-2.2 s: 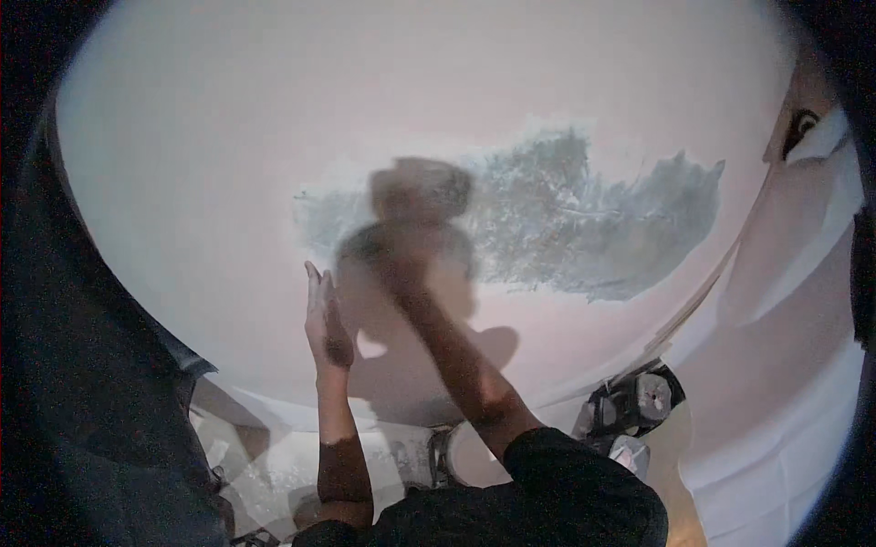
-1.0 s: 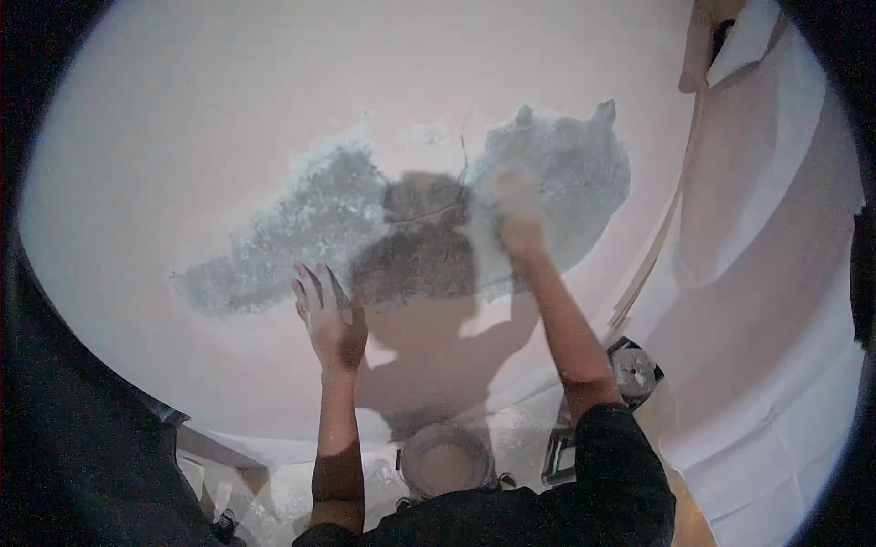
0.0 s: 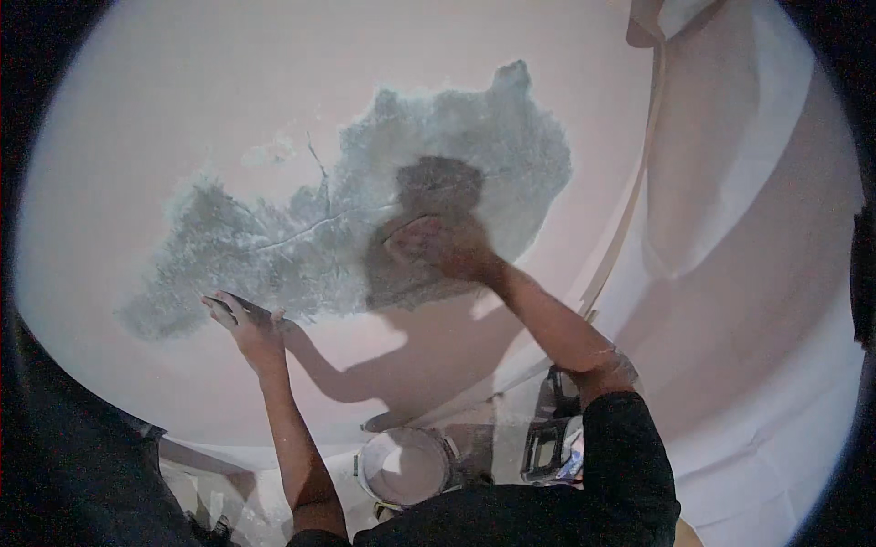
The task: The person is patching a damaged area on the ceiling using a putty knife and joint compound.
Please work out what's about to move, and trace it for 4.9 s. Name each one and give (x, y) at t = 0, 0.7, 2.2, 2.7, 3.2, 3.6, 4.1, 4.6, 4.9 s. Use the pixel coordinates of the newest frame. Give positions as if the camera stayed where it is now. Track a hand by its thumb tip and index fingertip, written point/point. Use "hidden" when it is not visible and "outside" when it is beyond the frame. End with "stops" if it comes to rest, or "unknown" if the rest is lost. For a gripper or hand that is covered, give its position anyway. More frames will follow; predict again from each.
sandpaper piece: (413, 239) (504, 107) (520, 183) (438, 138) (427, 176) (492, 195) (462, 201) (287, 278) (418, 213)
left hand: (277, 316)/(217, 291) (278, 314)/(223, 290) (278, 310)/(224, 289) (280, 311)/(224, 289) (284, 307)/(231, 287) (280, 312)/(224, 290) (237, 342)/(213, 319) (207, 353)/(185, 332) (189, 369)/(168, 349)
right hand: (437, 241)/(430, 215) (493, 146)/(491, 117) (494, 206)/(494, 202) (415, 176)/(406, 148) (399, 217)/(415, 183) (443, 218)/(444, 206) (407, 221)/(430, 200) (298, 267)/(309, 248) (378, 226)/(386, 223)

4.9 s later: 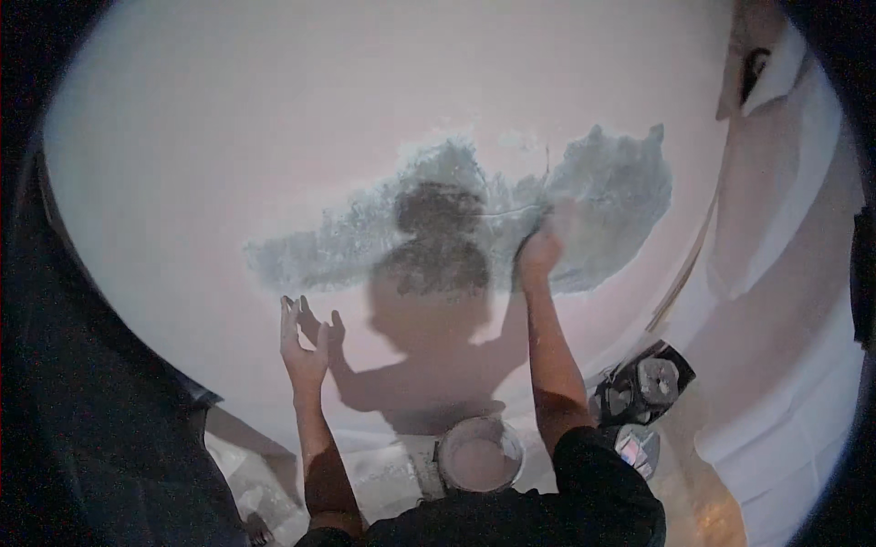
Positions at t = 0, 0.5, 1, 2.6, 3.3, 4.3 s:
sandpaper piece: (561, 219) (533, 197) (359, 264) (638, 206) (543, 244) (594, 277)
left hand: (325, 326)/(300, 302) (330, 311)/(286, 283) (317, 324)/(287, 287) (318, 330)/(284, 301) (428, 298)/(388, 265) (539, 280)/(525, 224)
right hand: (529, 223)/(529, 223) (500, 212)/(520, 198) (356, 264)/(365, 248) (619, 195)/(615, 191) (571, 229)/(573, 210) (606, 254)/(597, 243)

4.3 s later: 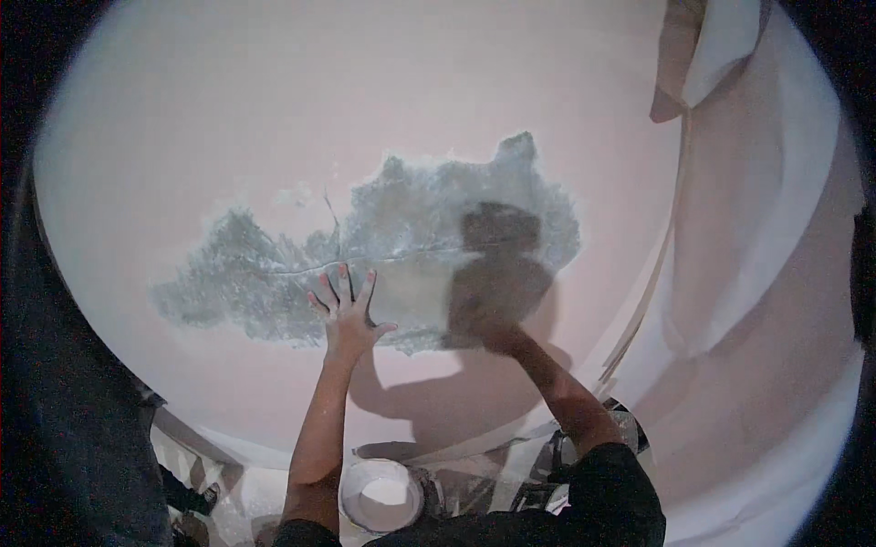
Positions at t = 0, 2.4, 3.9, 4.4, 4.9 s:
sandpaper piece: (468, 332) (319, 289) (463, 264) (430, 259) (561, 208)
left hand: (396, 332)/(370, 273) (211, 322)/(190, 283) (195, 334)/(168, 312) (325, 289)/(276, 275) (397, 282)/(335, 271)
right hand: (485, 306)/(478, 292) (313, 301)/(321, 286) (425, 276)/(443, 264) (449, 278)/(448, 252) (532, 255)/(533, 236)

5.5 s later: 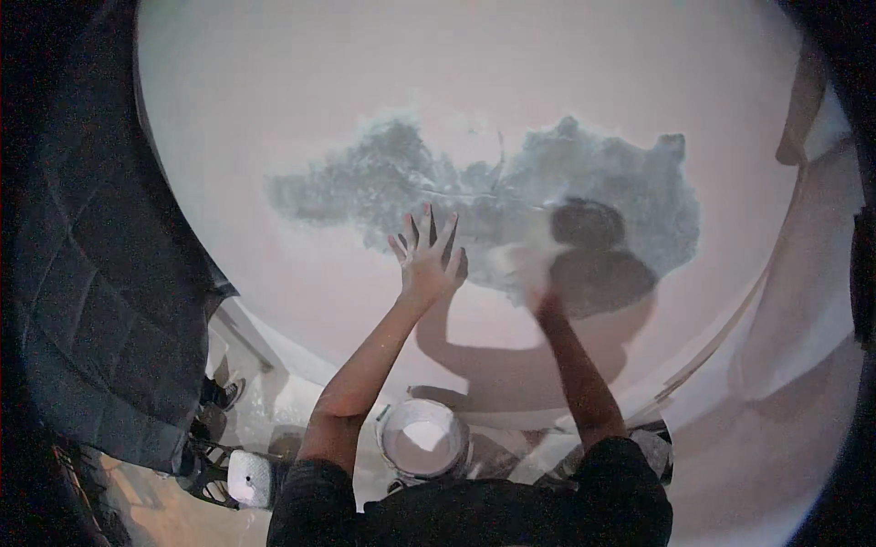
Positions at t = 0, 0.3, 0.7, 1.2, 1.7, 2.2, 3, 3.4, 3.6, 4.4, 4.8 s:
sandpaper piece: (517, 261) (464, 254) (519, 265) (554, 323) (522, 291) (446, 305) (564, 275) (549, 245) (567, 286) (671, 305) (553, 235)
left hand: (458, 253)/(447, 216) (434, 236)/(411, 201) (432, 238)/(395, 206) (562, 294)/(552, 259) (521, 299)/(514, 288) (444, 307)/(434, 300) (546, 278)/(538, 258) (502, 272)/(501, 253) (551, 288)/(558, 258) (528, 273)/(554, 255) (425, 237)/(439, 219)
right hand: (542, 267)/(526, 256) (517, 268)/(520, 253) (545, 269)/(554, 256) (560, 332)/(555, 331) (638, 264)/(659, 254) (536, 316)/(542, 291) (587, 282)/(584, 277) (556, 256)/(565, 244) (567, 298)/(563, 279) (665, 309)/(676, 289) (556, 258)/(567, 247)

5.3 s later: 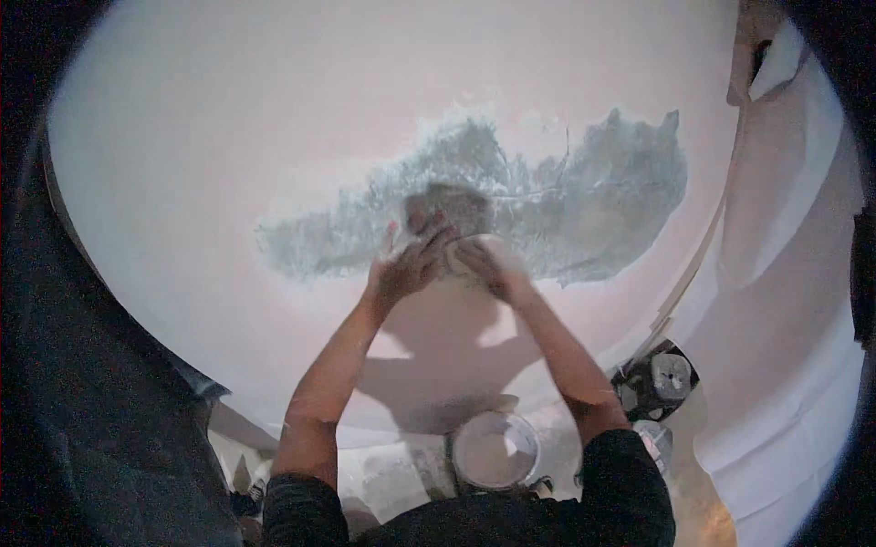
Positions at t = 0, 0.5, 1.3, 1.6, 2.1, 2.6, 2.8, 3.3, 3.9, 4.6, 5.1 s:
sandpaper piece: (474, 254) (559, 218) (367, 266) (409, 232) (385, 260) (330, 245) (327, 241) (341, 231) (331, 243) (484, 181) (476, 178)
left hand: (437, 258)/(447, 230) (450, 261)/(448, 240) (352, 275)/(276, 255) (342, 279)/(270, 257) (353, 276)/(303, 248) (360, 266)/(327, 238) (355, 263)/(319, 239) (372, 247)/(337, 226) (387, 261)/(336, 236) (497, 235)/(482, 176) (486, 231)/(478, 179)
right hand: (480, 263)/(472, 247) (531, 222)/(543, 200) (385, 250)/(393, 234) (390, 257)/(396, 229) (378, 275)/(357, 257) (339, 269)/(317, 246) (328, 272)/(306, 249) (355, 266)/(335, 245) (340, 274)/(315, 250) (482, 224)/(473, 195) (478, 220)/(476, 197)

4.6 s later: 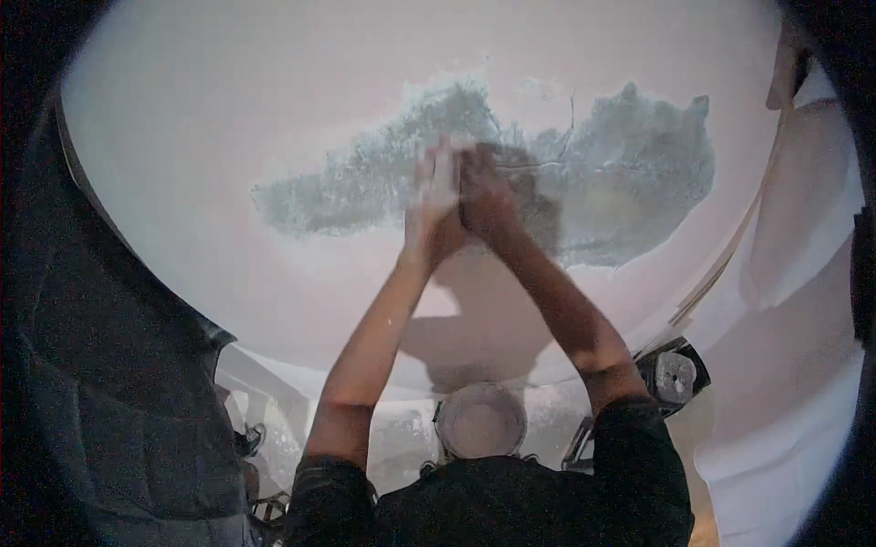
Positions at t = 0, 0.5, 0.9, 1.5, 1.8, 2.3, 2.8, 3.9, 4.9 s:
sandpaper piece: (460, 153) (452, 150) (406, 181) (569, 211) (610, 209) (439, 205) (657, 144) (584, 242) (593, 145)
left hand: (471, 209)/(454, 149) (462, 204)/(452, 151) (431, 216)/(394, 172) (575, 242)/(569, 206) (601, 236)/(609, 209) (460, 228)/(439, 200) (654, 183)/(654, 140) (582, 270)/(581, 231) (551, 227)/(530, 172)
right hand: (457, 197)/(450, 168) (454, 193)/(453, 170) (413, 226)/(409, 200) (561, 234)/(563, 209) (596, 223)/(606, 200) (447, 231)/(435, 206) (646, 182)/(642, 168) (579, 263)/(574, 244) (595, 188)/(583, 179)

